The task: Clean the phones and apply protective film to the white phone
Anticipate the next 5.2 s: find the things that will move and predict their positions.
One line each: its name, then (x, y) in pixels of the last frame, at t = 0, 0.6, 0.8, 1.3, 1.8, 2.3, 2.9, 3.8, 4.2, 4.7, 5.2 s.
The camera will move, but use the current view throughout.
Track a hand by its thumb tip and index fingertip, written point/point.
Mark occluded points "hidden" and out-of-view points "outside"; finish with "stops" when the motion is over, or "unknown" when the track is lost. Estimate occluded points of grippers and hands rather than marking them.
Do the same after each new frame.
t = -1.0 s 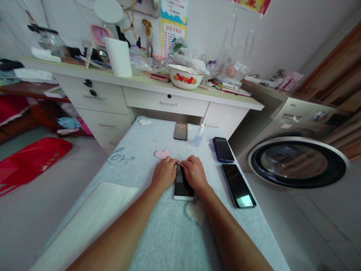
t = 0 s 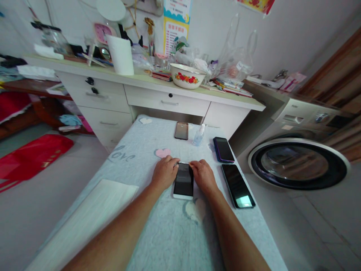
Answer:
small orange cleaning cloth: (191, 166) (181, 164) (180, 164) (192, 166) (192, 171) (191, 169) (192, 169) (188, 166) (180, 165) (185, 165) (189, 165)
right hand: (193, 165)/(189, 165) (183, 165)/(179, 165) (182, 165)/(179, 165) (196, 165)/(190, 165) (195, 171)/(190, 173) (193, 169)/(189, 169) (194, 169)/(189, 170) (191, 166)/(186, 168) (181, 165)/(179, 167) (187, 165)/(183, 167) (190, 165)/(188, 169)

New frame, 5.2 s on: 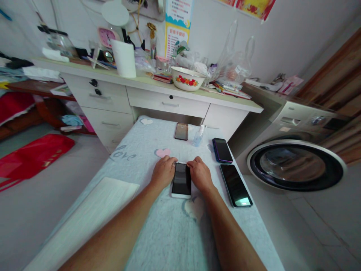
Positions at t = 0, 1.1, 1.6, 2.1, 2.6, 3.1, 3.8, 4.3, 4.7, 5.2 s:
small orange cleaning cloth: (188, 165) (176, 173) (177, 166) (176, 176) (175, 187) (175, 178) (177, 166) (178, 165) (177, 171) (178, 166)
right hand: (190, 164)/(187, 168) (180, 172)/(174, 176) (178, 166)/(174, 168) (180, 176)/(174, 180) (178, 185)/(173, 191) (179, 178)/(172, 181) (177, 166)/(175, 167) (179, 166)/(175, 166) (181, 171)/(175, 174) (179, 165)/(177, 167)

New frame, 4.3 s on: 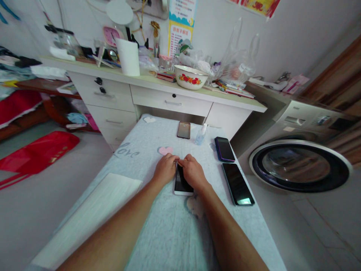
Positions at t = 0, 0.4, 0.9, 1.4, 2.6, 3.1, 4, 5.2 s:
small orange cleaning cloth: (180, 163) (180, 169) (181, 163) (179, 172) (182, 168) (181, 165) (184, 173) (186, 181)
right hand: (181, 164)/(177, 164) (183, 169)/(177, 172) (181, 163)/(179, 165) (184, 173)/(178, 176) (184, 168)/(180, 169) (181, 164)/(179, 166) (189, 174)/(184, 178) (190, 178)/(183, 184)

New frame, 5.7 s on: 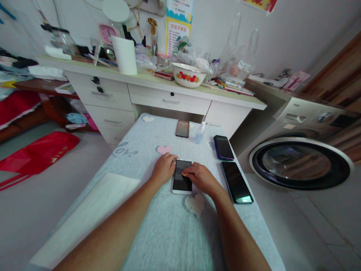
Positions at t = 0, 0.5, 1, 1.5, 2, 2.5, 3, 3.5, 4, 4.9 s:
small orange cleaning cloth: (184, 175) (185, 179) (185, 173) (184, 177) (184, 170) (185, 167) (185, 172) (185, 169) (188, 162) (182, 173)
right hand: (187, 173)/(182, 176) (189, 176)/(183, 181) (188, 173)/(182, 175) (187, 176)/(180, 180) (186, 169)/(181, 171) (187, 167)/(183, 168) (188, 171)/(182, 172) (189, 168)/(183, 169) (190, 162)/(186, 162) (185, 172)/(179, 174)

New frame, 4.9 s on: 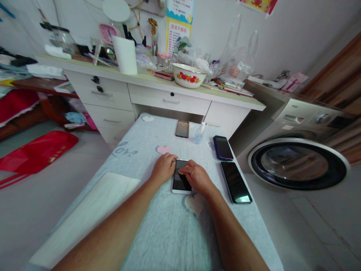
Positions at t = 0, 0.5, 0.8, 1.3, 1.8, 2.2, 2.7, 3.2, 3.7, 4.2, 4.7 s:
white smartphone: (182, 177) (182, 177) (182, 177) (182, 177) (182, 177) (182, 177) (182, 176) (183, 176) (183, 176) (181, 176) (180, 168)
small orange cleaning cloth: (182, 173) (188, 167) (182, 171) (176, 179) (176, 181) (176, 181) (175, 191) (182, 193) (190, 194) (188, 185) (185, 175)
right hand: (184, 172)/(179, 174) (190, 167)/(185, 168) (186, 171)/(180, 172) (179, 178)/(173, 181) (180, 180)/(172, 182) (179, 180)/(173, 185) (180, 190)/(176, 196) (186, 191)/(179, 197) (195, 191)/(187, 195) (193, 184)/(185, 186) (188, 174)/(183, 174)

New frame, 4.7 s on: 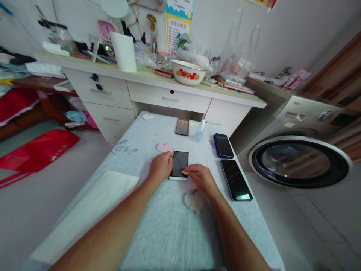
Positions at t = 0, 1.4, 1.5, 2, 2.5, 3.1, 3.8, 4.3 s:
small orange cleaning cloth: (185, 173) (173, 178) (173, 178) (182, 179) (180, 178) (175, 179) (183, 179) (173, 178)
right hand: (188, 172)/(183, 171) (175, 179)/(170, 182) (175, 179)/(170, 182) (186, 180)/(179, 182) (183, 179)/(178, 182) (178, 180)/(172, 182) (185, 178)/(182, 182) (176, 179)/(171, 182)

